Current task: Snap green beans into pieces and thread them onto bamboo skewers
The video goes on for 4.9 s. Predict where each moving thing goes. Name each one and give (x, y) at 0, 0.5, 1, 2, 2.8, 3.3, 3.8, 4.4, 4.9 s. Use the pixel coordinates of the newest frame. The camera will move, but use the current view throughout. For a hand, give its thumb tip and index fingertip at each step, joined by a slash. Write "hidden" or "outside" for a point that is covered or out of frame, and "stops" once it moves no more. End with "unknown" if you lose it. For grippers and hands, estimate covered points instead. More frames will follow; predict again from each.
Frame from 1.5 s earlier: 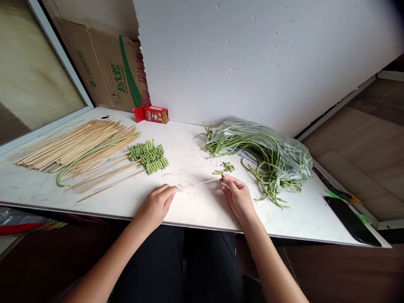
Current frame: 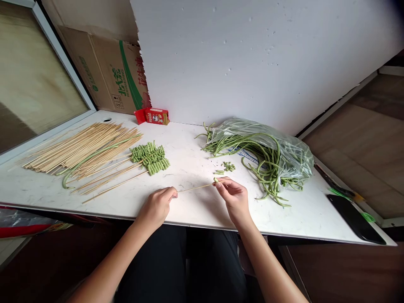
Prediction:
green bean piece: (215, 181) (204, 186) (203, 180) (202, 179) (204, 184) stops
green bean piece: (218, 173) (218, 173) (218, 173) (223, 172) (227, 176) (228, 178) stops
left hand: (167, 197)/(175, 199) (168, 198)/(176, 200) (170, 194)/(176, 196) (171, 193)/(177, 195) stops
right hand: (217, 182)/(216, 183) (206, 188)/(204, 188) (211, 183)/(211, 179) (223, 174)/(221, 174) (229, 180)/(224, 180) stops

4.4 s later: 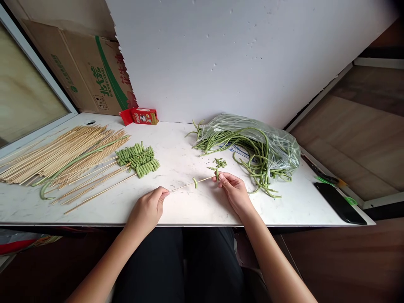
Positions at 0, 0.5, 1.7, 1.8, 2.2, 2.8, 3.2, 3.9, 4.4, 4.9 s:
green bean piece: (217, 175) (217, 176) (214, 178) (214, 178) (214, 178) (214, 179) (214, 180) (213, 180) (212, 181) (204, 180)
right hand: (219, 175)/(215, 177) (219, 176)/(215, 178) (216, 179)/(213, 182) (216, 179)/(213, 182) (215, 179)/(212, 182) (215, 180)/(212, 180) (215, 180)/(212, 181) (214, 182)/(211, 180) (212, 181)/(209, 183) (205, 183)/(204, 185)

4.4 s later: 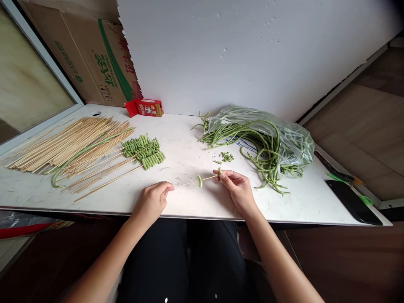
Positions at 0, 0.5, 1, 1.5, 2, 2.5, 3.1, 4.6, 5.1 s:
bamboo skewer: (196, 181) (196, 178) (197, 180) (196, 181) (196, 183) (196, 182) (195, 183) (190, 174) (191, 175)
green bean piece: (200, 181) (201, 177) (201, 179) (201, 180) (202, 180) (201, 180) (200, 181) (192, 174) (192, 174)
green bean piece: (219, 174) (211, 173) (211, 174) (211, 175) (205, 177) (204, 178) (203, 178) (194, 172) (194, 173)
right hand: (219, 175)/(216, 177) (211, 177)/(210, 179) (211, 176)/(211, 179) (209, 177)/(210, 181) (204, 180)/(205, 185) (203, 182)/(204, 184) (201, 182)/(202, 186) (221, 169)/(219, 163) (196, 181)/(196, 176)

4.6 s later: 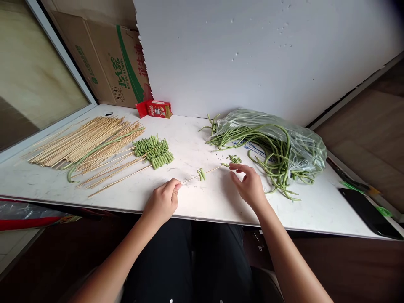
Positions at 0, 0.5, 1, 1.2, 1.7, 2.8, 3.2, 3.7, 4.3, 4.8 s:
bamboo skewer: (198, 175) (200, 177) (204, 182) (205, 183) (207, 188) (208, 191) (207, 187) (208, 189) (204, 178) (202, 176)
green bean piece: (200, 175) (201, 176) (203, 180) (205, 182) (206, 187) (208, 190) (208, 184) (209, 186) (205, 178) (203, 176)
green bean piece: (203, 173) (204, 175) (207, 179) (208, 181) (209, 187) (211, 190) (211, 183) (212, 186) (208, 177) (206, 174)
left hand: (177, 186)/(179, 189) (178, 186)/(181, 189) (175, 190)/(182, 193) (174, 191)/(182, 194) (170, 196)/(181, 197) (177, 193)/(183, 199) (173, 190)/(181, 194) (178, 191)/(181, 196) (173, 187)/(179, 191) (175, 185)/(177, 190)
right hand: (230, 171)/(227, 166) (206, 183)/(205, 178) (202, 184)/(203, 184) (204, 186)/(204, 185) (206, 191)/(205, 189) (209, 195)/(208, 191) (207, 189)/(209, 186) (209, 192)/(209, 188) (206, 193)/(206, 182) (228, 163)/(226, 164)

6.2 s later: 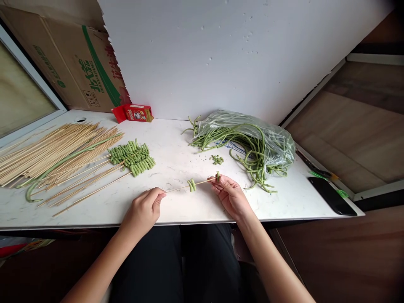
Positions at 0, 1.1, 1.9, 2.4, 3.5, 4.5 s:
green bean piece: (218, 177) (216, 178) (213, 180) (207, 182) (206, 190) (200, 188)
right hand: (219, 178)/(216, 179) (216, 180)/(216, 178) (212, 184)/(212, 180) (208, 186)/(208, 186) (204, 193)/(202, 191) (200, 196)/(199, 191)

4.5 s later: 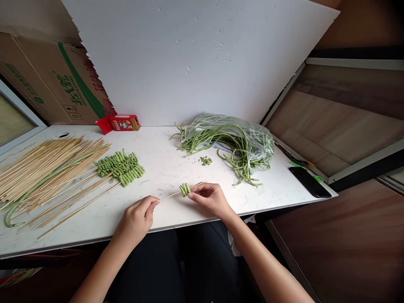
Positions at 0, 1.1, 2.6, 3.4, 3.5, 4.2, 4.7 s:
bamboo skewer: (180, 192) (172, 185) stops
green bean piece: (182, 191) (174, 183) (176, 184) (172, 184) (173, 184) (174, 181) (174, 181)
green bean piece: (185, 189) (177, 182) (178, 183) (175, 183) (175, 183) (177, 181) (177, 180)
green bean piece: (187, 189) (180, 180) (181, 182) (177, 182) (177, 183) (179, 179) (178, 179)
long green bean: hidden hidden (247, 123) (250, 153) (244, 158) (228, 152) (232, 133)
left hand: (155, 203)/(158, 204) (150, 196)/(154, 198) (151, 197)/(154, 200) (150, 196)/(153, 196) stops

